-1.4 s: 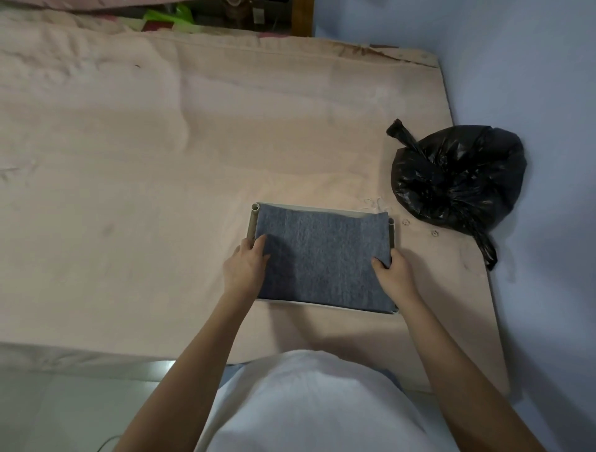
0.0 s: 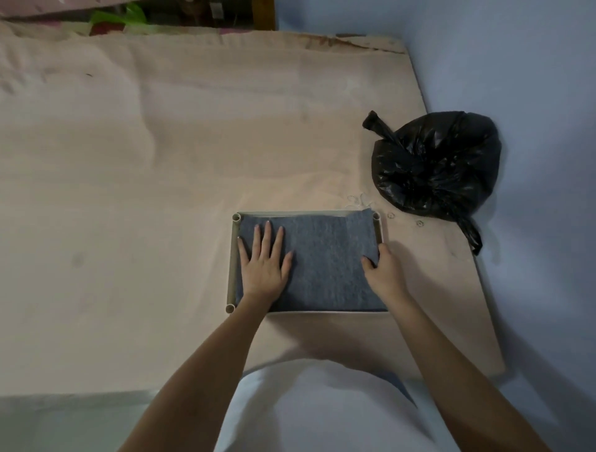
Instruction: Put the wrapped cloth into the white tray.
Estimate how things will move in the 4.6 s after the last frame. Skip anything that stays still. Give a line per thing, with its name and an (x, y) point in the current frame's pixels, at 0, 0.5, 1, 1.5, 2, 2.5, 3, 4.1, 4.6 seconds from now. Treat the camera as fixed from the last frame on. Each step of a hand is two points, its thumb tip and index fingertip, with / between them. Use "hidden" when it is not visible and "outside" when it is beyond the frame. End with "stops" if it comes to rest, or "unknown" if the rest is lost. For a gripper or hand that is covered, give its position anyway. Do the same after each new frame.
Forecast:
folded blue-grey cloth: (312, 262) (310, 262) (307, 261) (307, 262) (309, 261) (309, 262) (308, 262) (307, 264) (293, 257)
white rectangular tray: (309, 262) (309, 262) (309, 262) (309, 262) (309, 262) (309, 262) (309, 262) (307, 262) (293, 255)
left hand: (289, 251)/(277, 227) (283, 250)/(272, 228) (280, 248)/(264, 227) (281, 247)/(264, 225) (281, 247)/(260, 223) (277, 250)/(262, 223) (269, 304)/(280, 246) (251, 288)/(228, 269) (235, 279)/(215, 265)
right hand: (363, 255)/(368, 254) (303, 250)/(316, 223) (334, 243)/(350, 221) (343, 241)/(360, 219) (344, 243)/(361, 221) (339, 246)/(354, 222) (331, 307)/(324, 242) (367, 293)/(378, 268) (350, 284)/(365, 260)

